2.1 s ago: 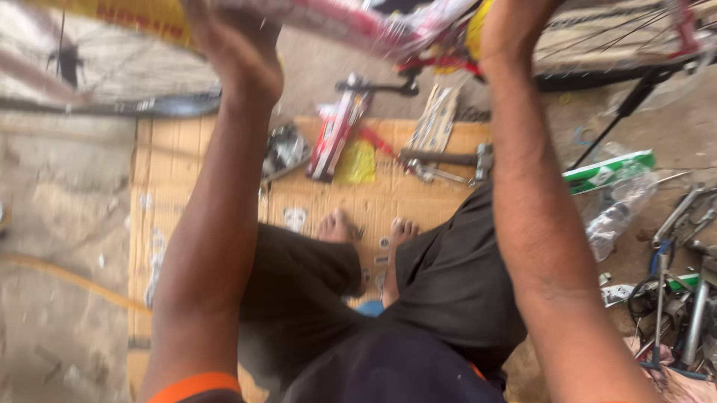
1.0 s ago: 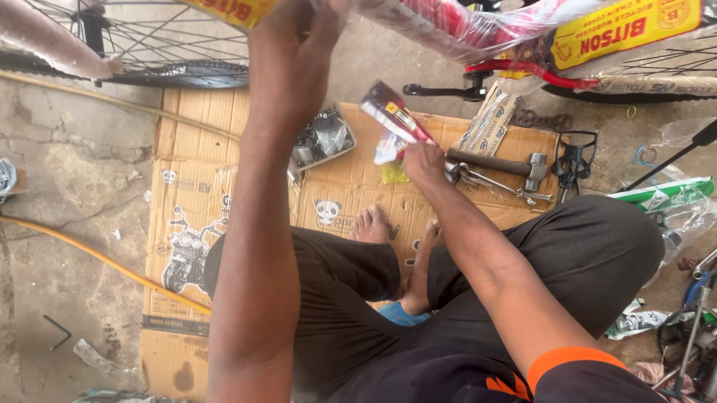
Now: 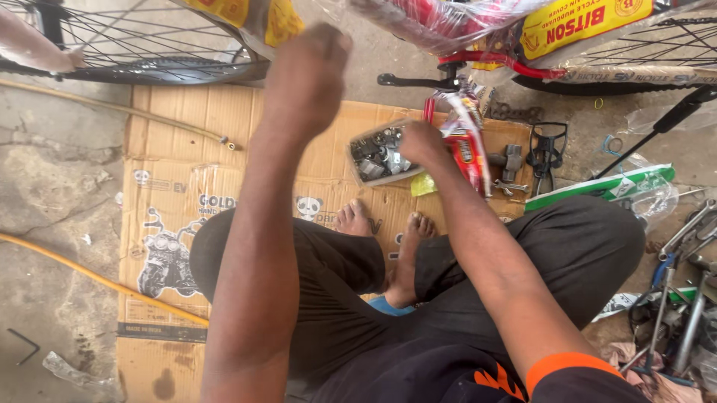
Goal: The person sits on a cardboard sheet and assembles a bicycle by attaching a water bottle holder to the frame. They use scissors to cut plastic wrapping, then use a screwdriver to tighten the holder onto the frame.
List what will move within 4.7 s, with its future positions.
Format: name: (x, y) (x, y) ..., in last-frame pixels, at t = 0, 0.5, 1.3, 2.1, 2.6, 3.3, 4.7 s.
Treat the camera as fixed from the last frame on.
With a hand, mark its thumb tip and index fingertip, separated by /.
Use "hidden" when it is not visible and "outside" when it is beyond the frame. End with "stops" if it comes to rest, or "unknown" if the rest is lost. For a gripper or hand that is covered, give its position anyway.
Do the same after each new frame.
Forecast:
left hand: (349, 37)/(338, 48) (424, 66)/(402, 45) (432, 72)/(412, 45) (426, 74)/(410, 45) (426, 72)/(410, 42) (426, 75)/(411, 43) (447, 80)/(447, 72)
right hand: (401, 146)/(401, 142) (386, 160)/(385, 153) (399, 140)/(393, 128) (382, 147)/(389, 143) (391, 133)/(395, 129) (392, 157)/(391, 159) (462, 98)/(496, 44)

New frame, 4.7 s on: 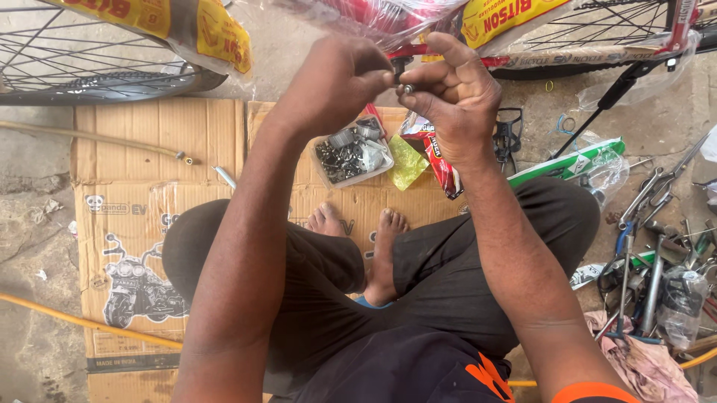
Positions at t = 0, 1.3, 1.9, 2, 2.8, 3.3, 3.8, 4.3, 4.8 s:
left hand: (389, 76)/(388, 69) (384, 41)/(372, 37) (378, 49)/(367, 47) (379, 50)/(368, 47) (381, 52)/(367, 50) (377, 55)/(364, 51) (376, 56)/(364, 48) (380, 56)/(369, 49) (382, 57)/(372, 50)
right hand: (406, 93)/(431, 37) (350, 145)/(346, 136) (348, 152)/(345, 150) (340, 152)/(345, 152) (339, 137)/(343, 127) (346, 162)/(345, 163) (358, 155)/(354, 155) (342, 162)/(347, 163) (343, 145)/(340, 145)

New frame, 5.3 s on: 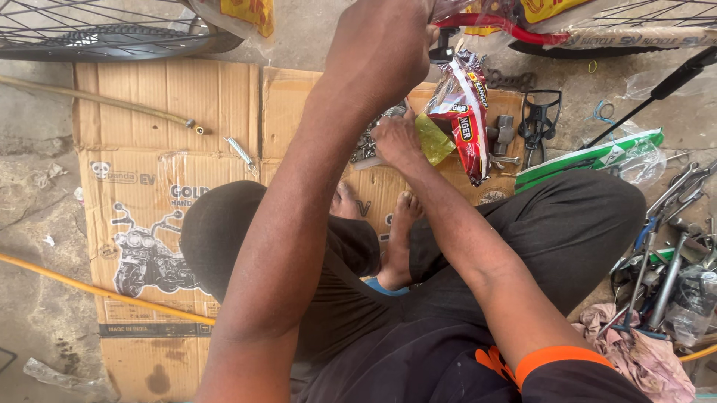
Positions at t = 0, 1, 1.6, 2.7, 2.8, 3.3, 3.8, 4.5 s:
left hand: (433, 30)/(423, 20) (434, 30)/(422, 21) (421, 32)/(413, 25) (437, 27)/(426, 16) (434, 27)/(422, 20) (479, 12)/outside (517, 39)/(493, 35) outside
right hand: (382, 137)/(377, 139) (380, 143)/(372, 141) (354, 134)/(354, 131) (357, 138)/(355, 133) (354, 136)/(354, 130) (388, 112)/(377, 105) (439, 124)/(434, 119) (559, 122)/(563, 130)

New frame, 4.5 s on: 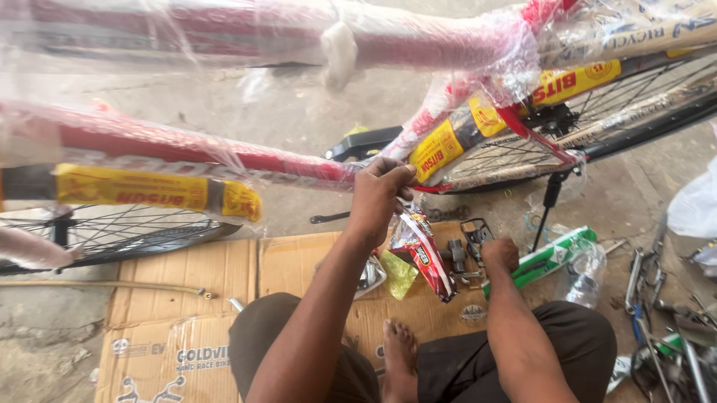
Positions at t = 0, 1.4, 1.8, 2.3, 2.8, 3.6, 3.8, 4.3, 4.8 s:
black bottle holder: (478, 240) (321, 171) (332, 183) (330, 189) (344, 187) (346, 191) (348, 193) (339, 194) (325, 133)
small metal washer: hidden (391, 227) (369, 216) (378, 219) hidden hidden hidden hidden hidden
left hand: (410, 169)/(410, 171) (288, 172)/(327, 172) (299, 184)/(341, 177) (308, 189)/(337, 180) (323, 192)/(349, 185) (326, 195)/(352, 189) (328, 195)/(351, 192) (317, 190)/(346, 185) (290, 180)/(319, 184)
right hand: (489, 237)/(496, 242) (402, 223)/(388, 216) (371, 237)/(364, 224) (376, 227)/(373, 215) (365, 228)/(365, 216) (372, 233)/(360, 221) (369, 236)/(359, 231) (377, 245)/(363, 228) (331, 180)/(324, 164)

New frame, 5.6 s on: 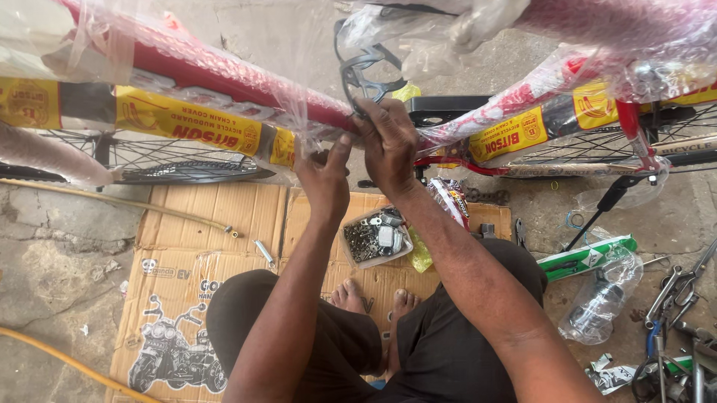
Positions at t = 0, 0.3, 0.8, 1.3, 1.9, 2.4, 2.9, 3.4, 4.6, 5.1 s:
black bottle holder: (370, 69) (375, 80) (373, 84) (375, 83) (375, 76) (374, 72) (382, 85) (386, 73) (384, 92) (375, 78)
left hand: (345, 138)/(331, 128) (340, 131)/(339, 129) (346, 135)/(329, 143) (351, 130)/(349, 126) (359, 132)/(353, 125) (372, 146)/(355, 116) (384, 159)/(346, 124) (377, 135)/(379, 130) (340, 98)/(338, 92) (341, 86)/(338, 63)
right hand: (354, 119)/(356, 101) (351, 127)/(357, 104) (353, 130)/(357, 108) (362, 122)/(352, 109) (362, 109)/(356, 108) (368, 111)/(360, 107) (389, 111)/(380, 108) (402, 97)/(394, 92) (388, 116)/(377, 115) (364, 116)/(355, 119)

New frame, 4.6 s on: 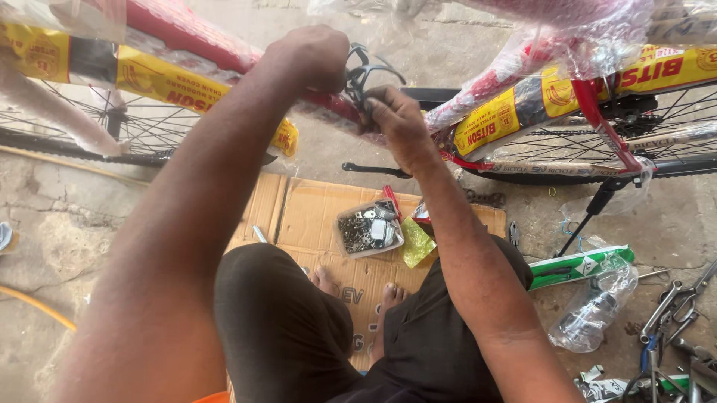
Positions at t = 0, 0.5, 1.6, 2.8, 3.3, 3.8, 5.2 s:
black bottle holder: (369, 78) (358, 65) (367, 72) (385, 167) (376, 174) (361, 205) (376, 197)
left hand: (327, 83)/(327, 77) (330, 72)/(329, 52) (381, 148)/(380, 107) (373, 162)/(359, 162) (381, 190)/(360, 180) (364, 222)/(362, 222) (312, 113)/(320, 107)
right hand: (371, 101)/(362, 101) (349, 100)/(341, 103) (403, 119)/(401, 107) (419, 194)/(417, 187) (359, 127)/(347, 110) (358, 110)/(362, 103) (338, 92)/(337, 100)

